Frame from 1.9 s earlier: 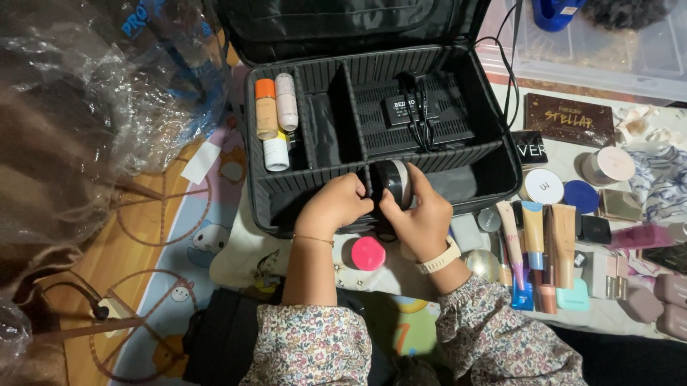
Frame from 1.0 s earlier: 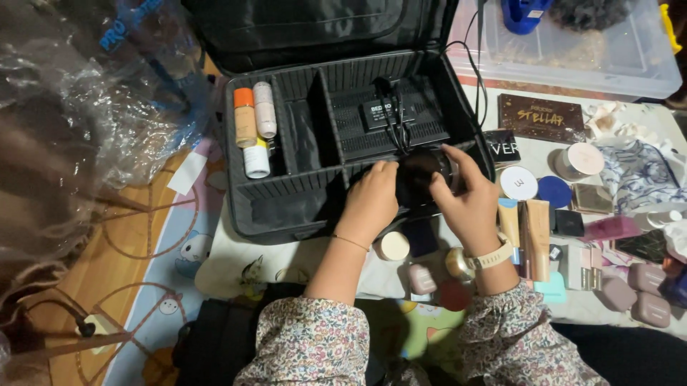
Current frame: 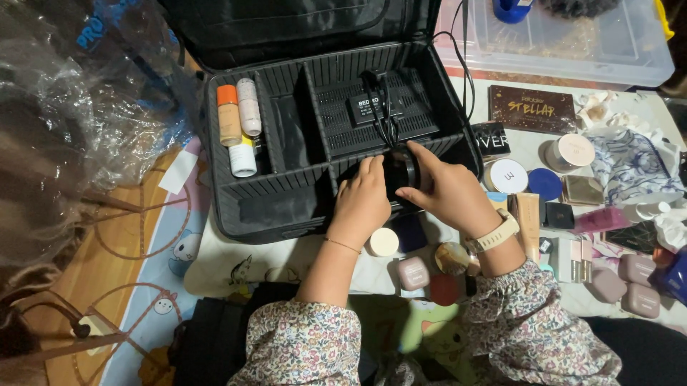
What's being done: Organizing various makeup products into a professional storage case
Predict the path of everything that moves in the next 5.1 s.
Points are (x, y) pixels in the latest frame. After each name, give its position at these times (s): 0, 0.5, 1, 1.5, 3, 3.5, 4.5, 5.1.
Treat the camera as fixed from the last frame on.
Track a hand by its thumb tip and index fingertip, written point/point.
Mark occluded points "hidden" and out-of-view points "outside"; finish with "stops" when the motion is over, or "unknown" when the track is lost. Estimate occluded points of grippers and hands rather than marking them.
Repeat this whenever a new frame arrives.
powder jar with black lid: (400, 172) (397, 172) (403, 170) (402, 169) (400, 171) (399, 172) (396, 167) (386, 170)
left hand: (374, 196)/(379, 158) (374, 196)/(378, 159) (323, 168)/(335, 158) (342, 175)/(341, 163) (367, 182)/(369, 172) (368, 162)/(369, 173) (362, 174)/(372, 170) (335, 177)/(352, 171)
right hand: (404, 195)/(410, 144) (397, 198)/(401, 153) (392, 188)/(424, 164) (396, 183)/(424, 172) (389, 190)/(419, 173) (391, 188)/(416, 164) (389, 180)/(414, 148) (381, 183)/(405, 149)

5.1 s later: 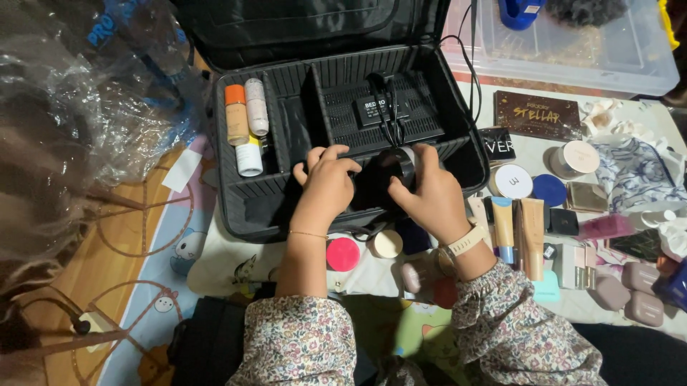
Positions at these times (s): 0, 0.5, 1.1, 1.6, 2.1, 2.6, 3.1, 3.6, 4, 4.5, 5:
powder jar with black lid: (395, 169) (364, 177) (352, 178) (351, 178) (352, 179) (360, 183) (357, 185) stops
left hand: (343, 176)/(360, 171) (338, 170)/(352, 170) (337, 170)/(346, 162) (337, 167)/(347, 159) (338, 169)/(346, 160) (337, 173)/(346, 160) (340, 183)/(345, 158) (339, 187)/(346, 160) (341, 183)/(341, 152) (342, 200)/(332, 220) (342, 199)/(331, 214)
right hand: (390, 182)/(415, 149) (365, 189)/(370, 155) (354, 190)/(362, 162) (351, 192)/(359, 166) (350, 193)/(368, 172) (353, 195)/(375, 183) (351, 201)/(379, 197) (354, 186)/(376, 202) (351, 184)/(370, 208) (356, 178)/(367, 206) (353, 177)/(369, 202)

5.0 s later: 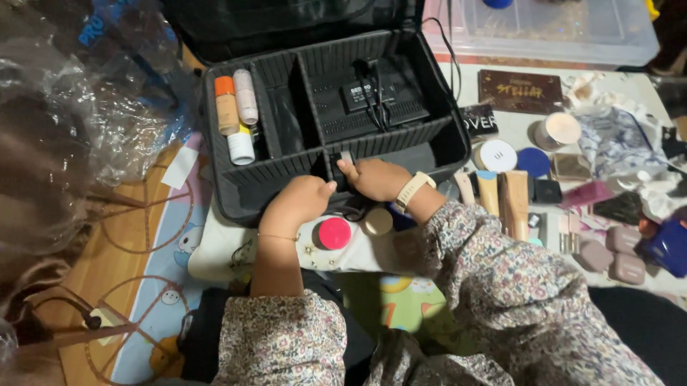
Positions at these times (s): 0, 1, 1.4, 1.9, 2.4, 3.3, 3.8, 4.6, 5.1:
pale pink jar with shiny band: (558, 131) (558, 131) (558, 131) (558, 131) (546, 131) (403, 146) (386, 155) (363, 173) (376, 166)
left hand: (332, 185)/(323, 201) (408, 199)/(422, 182) (463, 227)/(476, 215) (475, 219)/(493, 212) (490, 213)/(505, 207) (401, 152)/(390, 138) (344, 155)/(348, 138) (341, 181)/(340, 159) (373, 174)/(383, 163)
right hand: (342, 162)/(360, 187) (510, 239)/(499, 221) (528, 199)/(523, 185) (467, 155)/(482, 100) (529, 146)/(562, 130) (383, 176)/(409, 127) (393, 161)/(400, 141) (366, 176)/(375, 158) (374, 172)/(380, 156)

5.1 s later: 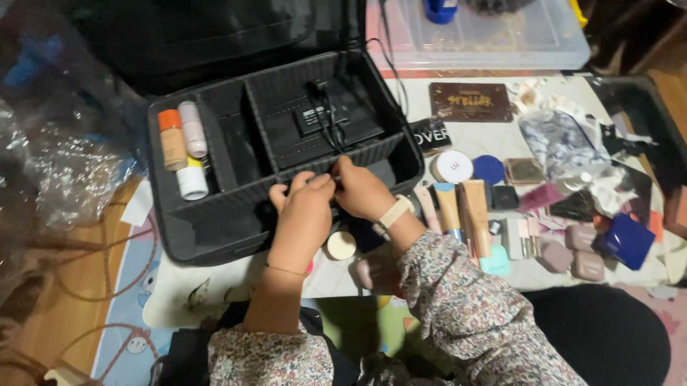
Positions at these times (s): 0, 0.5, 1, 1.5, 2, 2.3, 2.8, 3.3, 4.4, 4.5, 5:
pale pink jar with shiny band: (335, 184) (330, 184) (325, 184) stops
round compact with white lid: (453, 167) (453, 167) (453, 167) (453, 167) (453, 167) (453, 167) (453, 158) (456, 156) (366, 170) (360, 171) (343, 184)
left hand: (331, 194)/(340, 182) (331, 196)/(339, 180) (350, 196)/(361, 179) (418, 217)/(439, 201) (457, 205)/(466, 182) (475, 204)/(470, 174) (470, 206)/(461, 172) (474, 217)/(463, 177) (279, 207)/(282, 197) (291, 209)/(296, 195) (298, 209)/(305, 190)
right hand: (334, 191)/(339, 174) (357, 189)/(356, 174) (421, 201)/(411, 184) (469, 207)/(465, 194) (494, 179)/(492, 166) (480, 157)/(482, 144) (448, 172)/(467, 147) (447, 164)/(468, 142) (363, 166)/(380, 153) (356, 164)/(374, 154) (340, 185)/(351, 175)

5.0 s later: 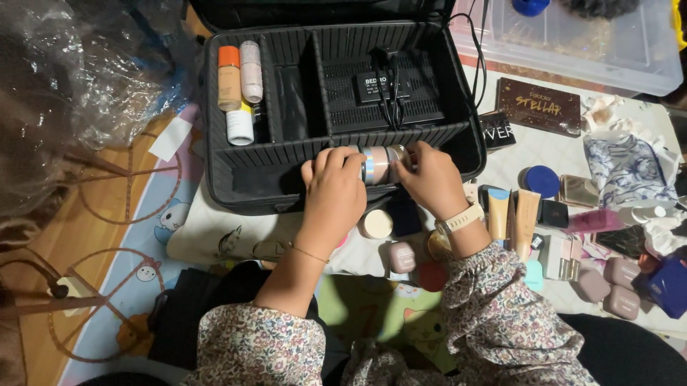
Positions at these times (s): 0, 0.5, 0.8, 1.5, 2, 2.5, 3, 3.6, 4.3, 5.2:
black OVER and brown square compact stack: (496, 131) (496, 131) (496, 131) (496, 131) (496, 131) (496, 131) (496, 131) (482, 127) (511, 141) (530, 138)
left hand: (353, 180)/(365, 160) (364, 182)/(381, 161) (386, 186)/(403, 165) (395, 182)/(405, 164) (400, 178)/(407, 160) (408, 176)/(412, 156) (478, 238)/(498, 222) (481, 229)/(493, 218) (473, 226)/(487, 216) (473, 230)/(494, 212)
right hand: (397, 164)/(408, 156) (394, 167)/(403, 154) (398, 170)/(405, 154) (465, 181)/(462, 157) (539, 223)/(533, 211) (555, 247)/(547, 230) (535, 238)/(536, 219) (469, 156)/(509, 110) (493, 159)/(531, 131) (461, 151)/(483, 117)

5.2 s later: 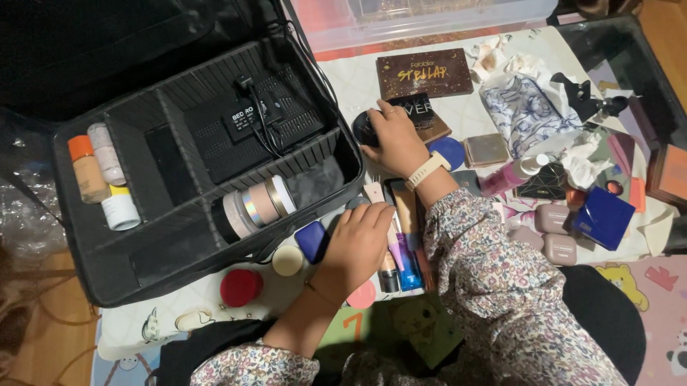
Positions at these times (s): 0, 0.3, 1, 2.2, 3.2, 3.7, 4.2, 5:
round black compact: (366, 129) (367, 129) (402, 203) (393, 230) (316, 171) (305, 184) stops
left hand: (384, 229)/(394, 206) (385, 229)/(394, 208) (384, 204)/(388, 200) (367, 206)/(384, 214) (290, 217)/(300, 197) (289, 215)/(295, 197) (289, 215)/(294, 196) (294, 213)/(299, 186)
right hand: (364, 150)/(370, 112) (366, 152)/(378, 121) (389, 231)/(410, 175) (410, 208)/(397, 218) (322, 169)/(336, 161) (306, 192)/(322, 172) (306, 188)/(315, 177) (305, 194)/(315, 186)

